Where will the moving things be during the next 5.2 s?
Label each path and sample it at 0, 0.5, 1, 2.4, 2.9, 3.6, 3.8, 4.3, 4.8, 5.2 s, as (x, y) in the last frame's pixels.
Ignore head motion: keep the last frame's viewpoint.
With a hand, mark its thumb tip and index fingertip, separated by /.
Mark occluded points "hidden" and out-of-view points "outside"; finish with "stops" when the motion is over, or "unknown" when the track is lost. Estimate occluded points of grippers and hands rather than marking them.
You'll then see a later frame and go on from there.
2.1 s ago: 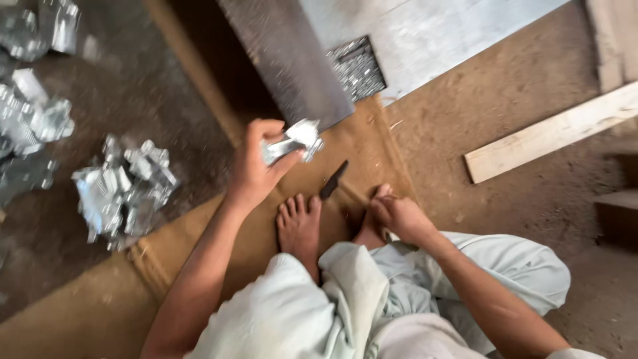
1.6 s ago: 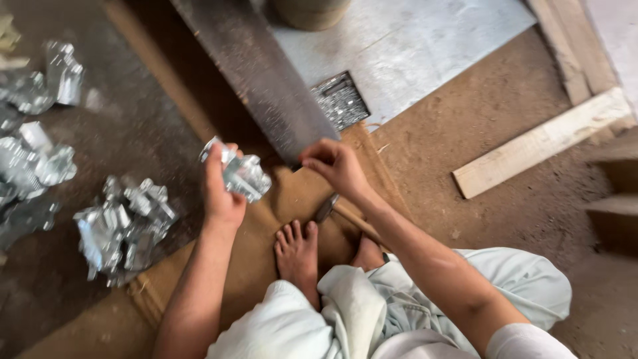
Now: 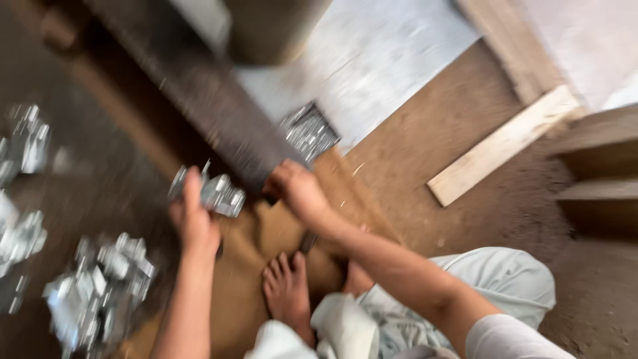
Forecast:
wooden-handled hammer: (321, 245) (321, 245) (321, 245) (315, 204) (301, 199) (340, 186) (313, 200) (337, 245) (337, 245) (330, 234)
shiny folded metal bracket: (211, 192) (209, 196) (223, 196) (246, 174) (245, 171) (249, 173) (247, 172) (247, 191) (250, 182) (252, 184)
left hand: (190, 176)/(194, 177) (188, 180)/(194, 180) (199, 181)/(210, 184) (242, 157)/(239, 162) (240, 151)/(238, 158) (243, 156)/(239, 160) (240, 153)/(238, 158) (232, 174)/(237, 177) (239, 164)/(241, 169) (248, 166)/(243, 175)
right hand: (266, 188)/(273, 182) (269, 179)/(279, 174) (287, 214)/(294, 190) (331, 225)/(339, 231) (329, 222)/(341, 226) (349, 220)/(358, 222) (326, 219)/(333, 214) (330, 210)/(326, 207) (308, 214)/(311, 188) (343, 248)/(349, 247)

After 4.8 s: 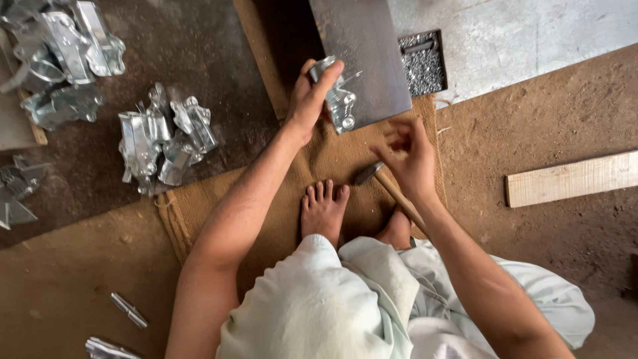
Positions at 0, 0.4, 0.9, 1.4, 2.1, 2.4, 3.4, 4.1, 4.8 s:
wooden-handled hammer: (393, 191) (395, 182) (387, 135) (422, 160) (380, 194) (370, 188) (370, 188) (370, 188) (414, 181)
shiny folded metal bracket: (194, 125) (194, 125) (194, 125) (194, 125) (194, 125) (194, 125) (318, 162) (338, 156) (345, 134)
left hand: (336, 69)/(330, 75) (344, 75)/(330, 84) (355, 76)/(337, 78) (345, 84)/(330, 95) (320, 82)/(303, 61) (216, 129)/(176, 138) (334, 174)/(317, 154) (350, 161)/(332, 152) (354, 137)/(334, 134)
right hand: (374, 153)/(391, 128) (396, 201)/(400, 203) (394, 165)/(401, 172) (402, 162)/(403, 162) (375, 210)/(380, 202) (369, 186)/(366, 177) (349, 160)/(350, 140) (387, 194)/(399, 177) (415, 203)/(424, 206)

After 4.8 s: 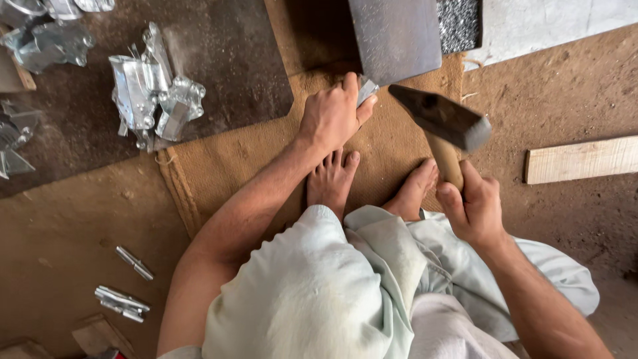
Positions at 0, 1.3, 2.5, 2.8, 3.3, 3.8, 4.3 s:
wooden-handled hammer: (445, 152) (562, 247) (422, 163) (421, 160) (420, 154) (419, 149) hidden
shiny folded metal bracket: (363, 93) (365, 96) (339, 139) (330, 123) (323, 115) (337, 84) (329, 125)
left hand: (373, 97)/(350, 92) (374, 99)/(351, 92) (336, 126)/(329, 115) (335, 109)/(333, 105) (329, 103)/(321, 91) (342, 110)/(326, 107) (351, 153)/(350, 132)
right hand: (436, 175)/(444, 178) (466, 210)/(472, 210) (432, 156)/(422, 145) (377, 96)/(387, 96) (354, 104)/(368, 96) (340, 109)/(338, 97) (368, 124)/(364, 105)

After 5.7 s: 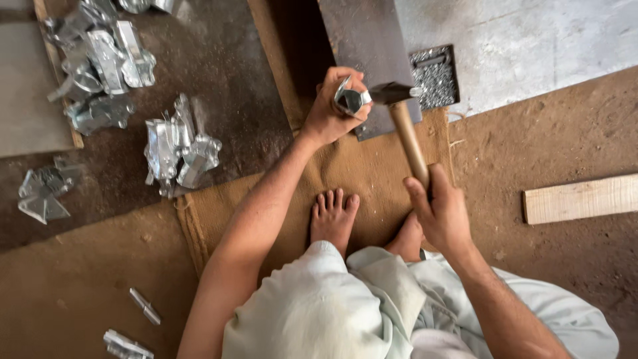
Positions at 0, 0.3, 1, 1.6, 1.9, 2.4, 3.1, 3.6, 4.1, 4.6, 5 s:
wooden-handled hammer: (409, 138) (413, 133) (428, 164) (420, 172) (405, 158) (420, 180) (412, 151) (415, 202) stops
shiny folded metal bracket: (350, 99) (352, 99) (337, 123) (343, 131) (344, 130) (347, 132) (348, 129) (317, 143) (376, 197) (343, 150) (336, 111)
left hand: (374, 109)/(365, 90) (373, 109)/(363, 88) (349, 131)/(347, 122) (356, 142)/(350, 136) (357, 140)/(350, 135) (355, 131)/(352, 129) (358, 138)/(351, 115) (320, 162)/(326, 160) (360, 214)/(370, 224) (336, 182)/(342, 170) (333, 147)/(328, 118)
right hand: (405, 180)/(421, 186) (411, 172)/(422, 179) (412, 201)/(425, 204) (419, 210)/(426, 219) (412, 193)/(423, 197) (413, 189)/(426, 189) (409, 175)/(422, 177) (395, 182)/(400, 161) (389, 206)/(369, 178) (433, 100)/(440, 93) (420, 82)/(420, 82)

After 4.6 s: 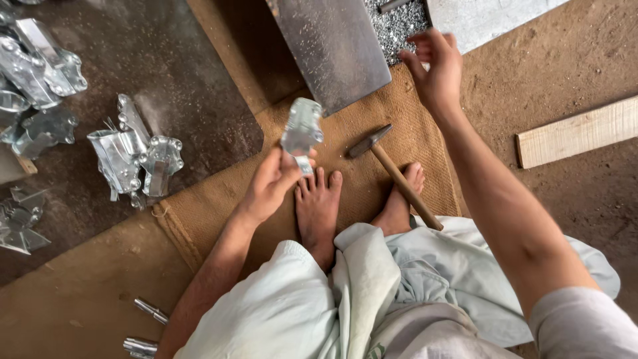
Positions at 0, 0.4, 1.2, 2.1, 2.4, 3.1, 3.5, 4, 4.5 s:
wooden-handled hammer: (393, 175) (393, 175) (393, 175) (390, 132) (379, 111) (407, 158) (396, 186) (391, 186) (391, 186)
shiny folded metal bracket: (302, 131) (281, 92) (301, 69) (323, 79) (322, 78) (326, 83) (321, 95) (302, 70) (309, 73)
left hand: (299, 168)/(305, 152) (285, 134)/(274, 101) (301, 95)/(286, 54) (328, 99)/(318, 62) (326, 101)/(318, 65) (331, 99)/(326, 56) (322, 116)/(316, 76) (296, 102)/(284, 63) (298, 106)/(290, 65)
right hand: (397, 52)/(404, 42) (380, 33)/(380, 33) (341, 88)/(345, 82) (400, 163)/(408, 169) (390, 143)/(400, 149) (398, 153)/(412, 164) (407, 155)/(411, 158) (361, 74)/(362, 70) (342, 81)/(355, 69)

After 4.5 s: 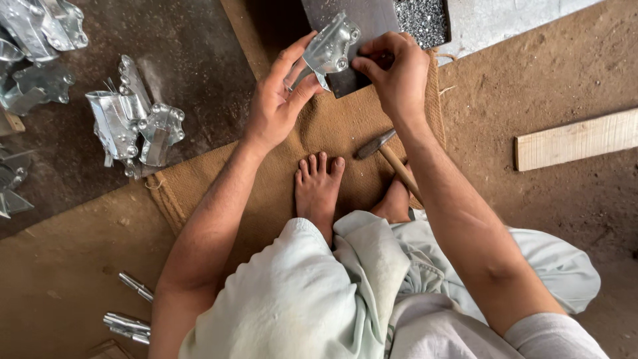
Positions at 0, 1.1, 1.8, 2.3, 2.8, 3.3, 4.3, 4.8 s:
wooden-handled hammer: (399, 170) (407, 100) (469, 119) (556, 124) (400, 159) (401, 174) (400, 143) (388, 93)
shiny folded metal bracket: (331, 49) (339, 72) (340, 73) (296, 84) (229, 97) (264, 72) (327, 41) (328, 29)
left hand: (317, 81)/(312, 38) (341, 93)/(343, 51) (337, 95)/(339, 55) (295, 91)/(276, 56) (183, 59)/(216, 68) (252, 51)/(254, 55) (330, 17)/(322, 12) (341, 12)/(325, 4)
right hand: (359, 64)/(373, 53) (415, 130)/(424, 140) (439, 154)/(452, 158) (532, 119)/(518, 127) (390, 175)/(400, 192) (394, 124)/(394, 118) (399, 159)/(400, 163) (399, 123)/(406, 138)

